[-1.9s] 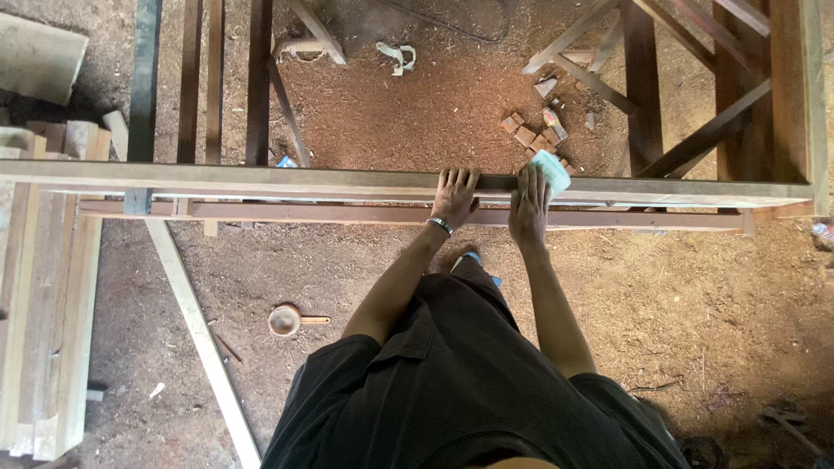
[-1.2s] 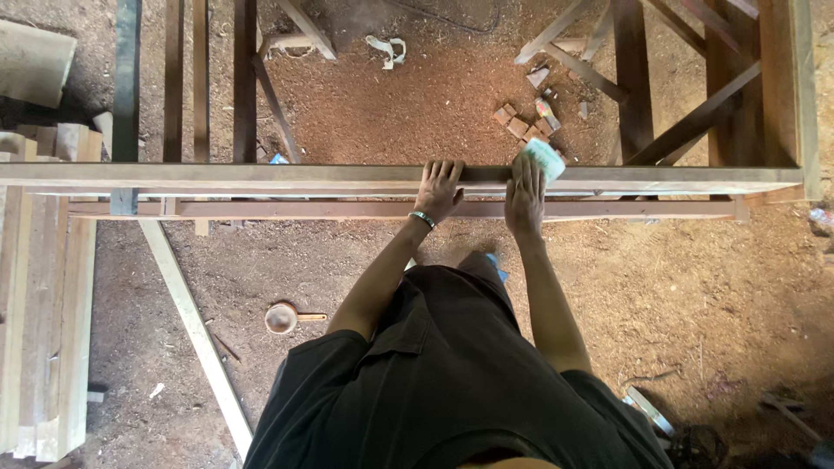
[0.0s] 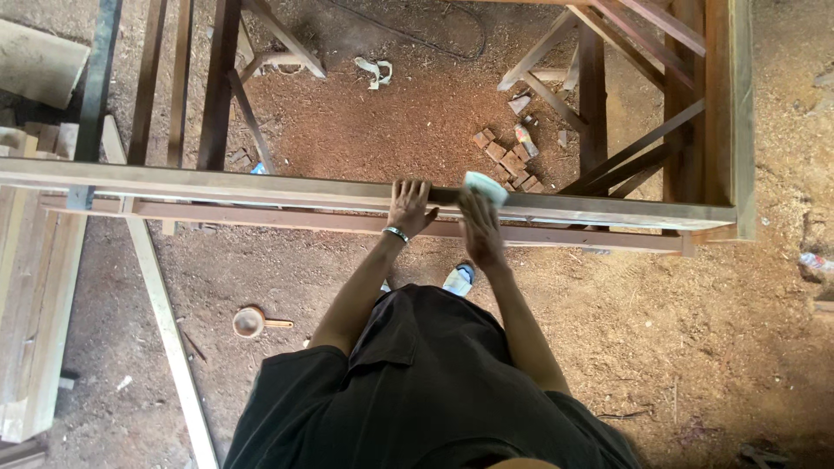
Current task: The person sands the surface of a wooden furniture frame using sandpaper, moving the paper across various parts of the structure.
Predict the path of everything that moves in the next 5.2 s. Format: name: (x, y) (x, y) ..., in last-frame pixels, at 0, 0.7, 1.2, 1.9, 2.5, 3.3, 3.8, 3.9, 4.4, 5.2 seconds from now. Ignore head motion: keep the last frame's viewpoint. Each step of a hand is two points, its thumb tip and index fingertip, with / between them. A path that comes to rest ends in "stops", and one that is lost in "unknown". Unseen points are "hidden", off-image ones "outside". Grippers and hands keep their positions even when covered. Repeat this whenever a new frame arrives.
pale green sandpaper: (485, 191) (536, 183) (541, 183) (544, 179) (584, 186) (585, 181) (615, 189) (616, 187) (632, 195) (595, 183)
left hand: (435, 210)/(429, 182) (436, 203)/(415, 180) (432, 205)/(419, 181) (428, 201)/(419, 179) (485, 216)/(466, 177) (517, 213)/(497, 190) (515, 211)/(492, 186) (514, 210)/(494, 185) (517, 207)/(501, 183) (525, 214)/(514, 181)
right hand: (463, 217)/(461, 196) (509, 207)/(513, 186) (511, 199)/(522, 179) (514, 182)/(530, 160) (550, 197)/(561, 175) (562, 199)/(568, 181) (588, 206)/(592, 185) (583, 196)/(597, 177) (598, 209)/(609, 185) (578, 191)/(566, 174)

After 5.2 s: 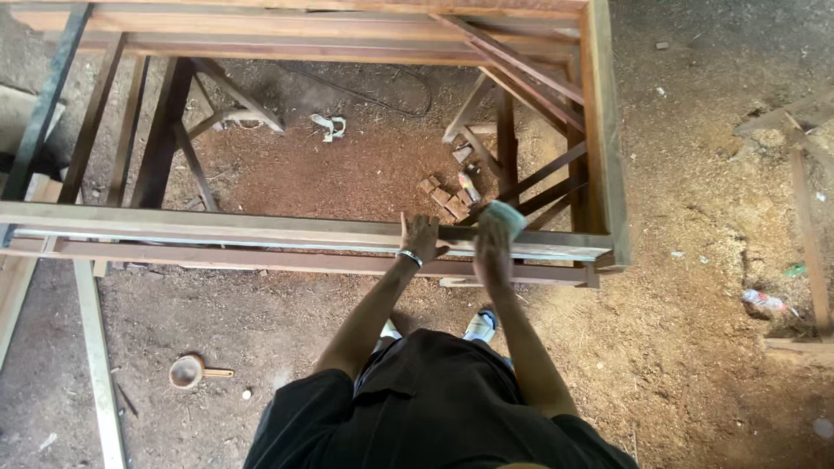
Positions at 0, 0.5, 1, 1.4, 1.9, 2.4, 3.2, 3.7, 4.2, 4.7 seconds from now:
pale green sandpaper: (503, 221) (521, 213) (573, 221) (580, 232) (577, 230) (623, 230) (594, 229) (591, 214) (593, 214) (609, 230)
left hand: (447, 252)/(435, 222) (449, 241)/(427, 217) (461, 246)/(436, 213) (463, 248)/(437, 217) (467, 242)/(447, 207) (462, 243)/(440, 219) (494, 253)/(471, 219) (551, 260)/(532, 227) (553, 262)/(532, 230) (559, 264)/(541, 234)
right hand: (489, 229)/(477, 213) (498, 232)/(501, 211) (550, 241)/(549, 223) (561, 252)/(550, 231) (552, 247)/(561, 224) (590, 233)/(611, 212) (575, 255)/(576, 231) (573, 244)/(571, 223) (572, 237)/(573, 217) (587, 255)/(587, 232)

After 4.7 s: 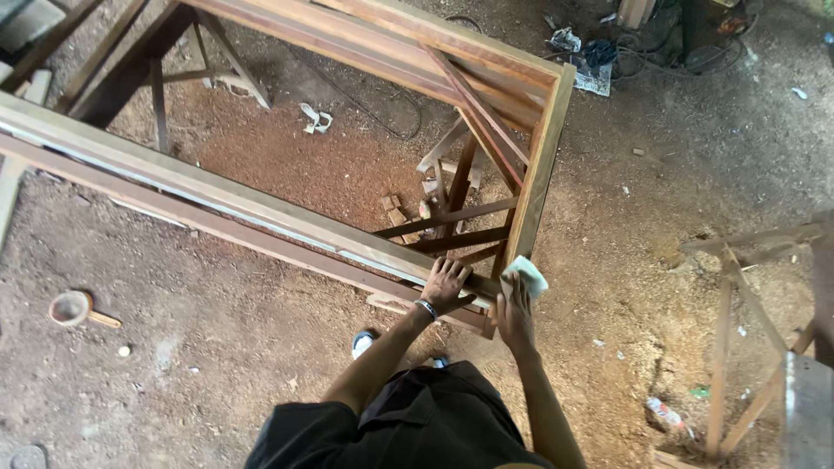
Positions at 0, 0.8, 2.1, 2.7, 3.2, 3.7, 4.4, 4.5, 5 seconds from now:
pale green sandpaper: (525, 278) (510, 262) (495, 282) (508, 247) (502, 239) (507, 257) (522, 245) (506, 238) (500, 237)
left hand: (476, 298)/(468, 266) (493, 309)/(469, 265) (497, 327)/(475, 321) (507, 302)/(474, 303) (493, 296)/(464, 299) (479, 299)/(469, 300) (480, 318)/(464, 315) (477, 327)/(461, 323) (490, 308)/(462, 326)
right hand: (500, 295)/(507, 274) (492, 288)/(494, 271) (503, 313)/(489, 298) (521, 271)/(506, 261) (516, 264)/(497, 248) (517, 283)/(503, 272) (526, 270)/(514, 252) (510, 264)/(498, 252) (512, 266)/(495, 254)

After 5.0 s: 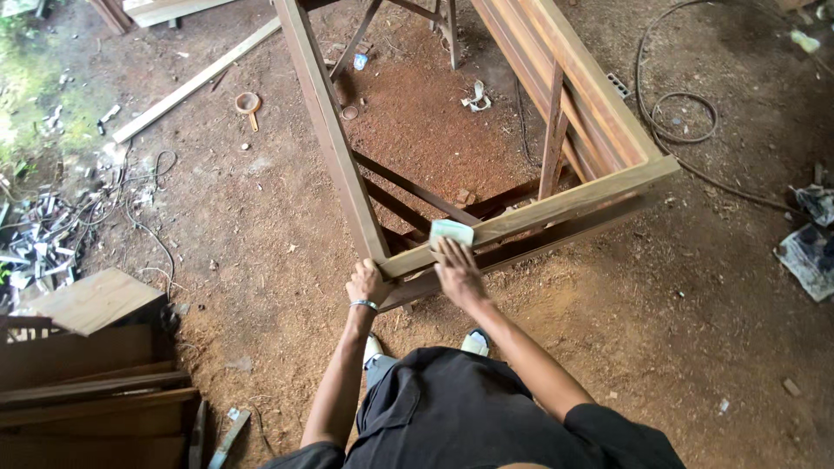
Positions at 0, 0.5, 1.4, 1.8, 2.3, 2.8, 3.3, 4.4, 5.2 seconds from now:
pale green sandpaper: (451, 236) (442, 240) (439, 253) (452, 247) (474, 234) (493, 208) (511, 205) (518, 208) (540, 212)
left hand: (401, 283)/(368, 270) (418, 274)/(385, 262) (413, 273)/(402, 260) (415, 272)/(406, 258) (422, 285)/(380, 260) (447, 258)/(420, 230) (448, 263)/(421, 238) (439, 280)/(409, 250) (437, 277)/(408, 245)
right hand: (435, 264)/(435, 245) (436, 270)/(430, 249) (434, 281)/(426, 258) (438, 272)/(439, 253) (465, 261)/(462, 242) (479, 233)/(477, 215) (495, 228)/(495, 207) (500, 231)/(499, 213) (532, 231)/(527, 212)

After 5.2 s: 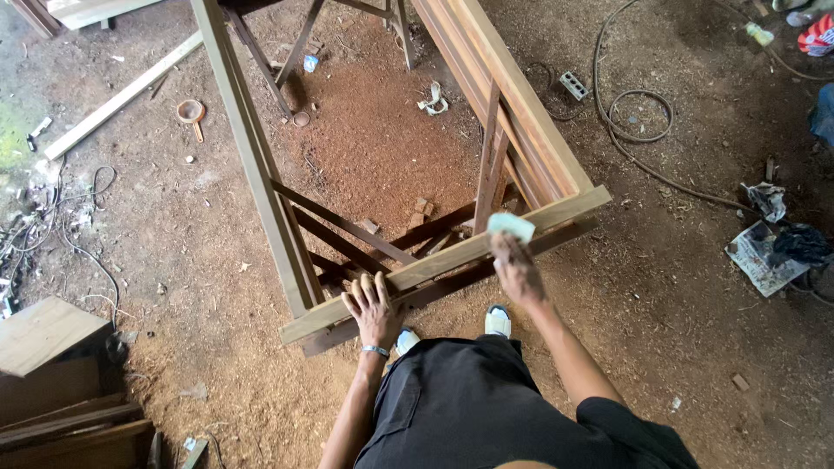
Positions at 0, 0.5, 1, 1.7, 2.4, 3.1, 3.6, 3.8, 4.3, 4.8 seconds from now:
pale green sandpaper: (509, 231) (561, 222) (570, 195) (573, 167) (584, 182) (462, 252) (422, 266) (428, 268) (430, 266) (399, 263)
left hand: (408, 301)/(376, 270) (414, 290)/(375, 267) (495, 258)/(469, 229) (494, 255)/(465, 229) (491, 260)/(470, 231) (480, 274)/(470, 255) (453, 285)/(438, 268) (452, 285)/(434, 268) (439, 291)/(438, 266) (419, 284)/(412, 258)
right hand: (502, 250)/(496, 230) (542, 242)/(543, 222) (555, 217)/(553, 198) (551, 189)/(558, 167) (562, 204)/(569, 182) (458, 280)/(455, 259) (442, 304)/(429, 280) (464, 301)/(468, 301) (453, 238)/(450, 236) (456, 241)/(460, 245)

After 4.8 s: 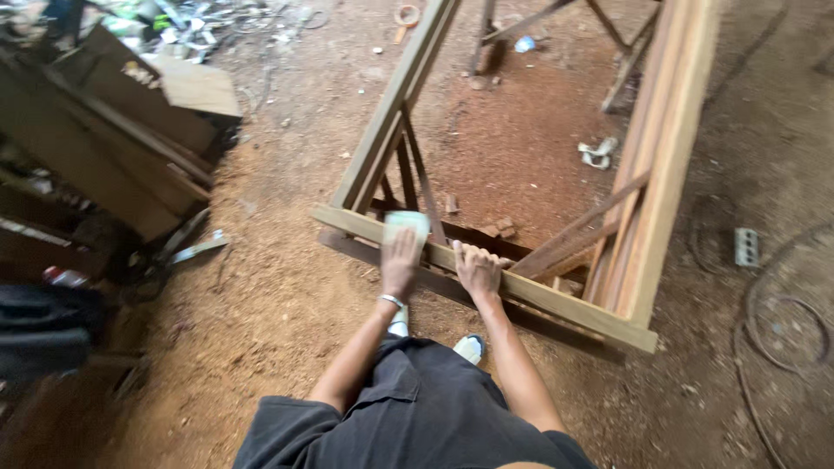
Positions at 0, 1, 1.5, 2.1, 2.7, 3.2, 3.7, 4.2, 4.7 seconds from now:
pale green sandpaper: (405, 229) (351, 214) (341, 205) (346, 172) (357, 176) (386, 169) (384, 153) (398, 163) (399, 173)
left hand: (407, 259)/(417, 234) (353, 241)/(357, 217) (345, 227)/(347, 206) (352, 199)/(356, 177) (346, 194)/(364, 183) (367, 181)/(386, 174) (366, 166)/(385, 160) (383, 164)/(405, 173) (383, 183)/(397, 185)
right hand: (458, 244)/(462, 252) (458, 231)/(462, 232) (410, 234)/(414, 243) (389, 233)/(393, 241) (386, 224)/(393, 223) (353, 216)/(375, 209) (352, 194)/(377, 190) (357, 206)/(381, 201) (359, 238)/(381, 230)

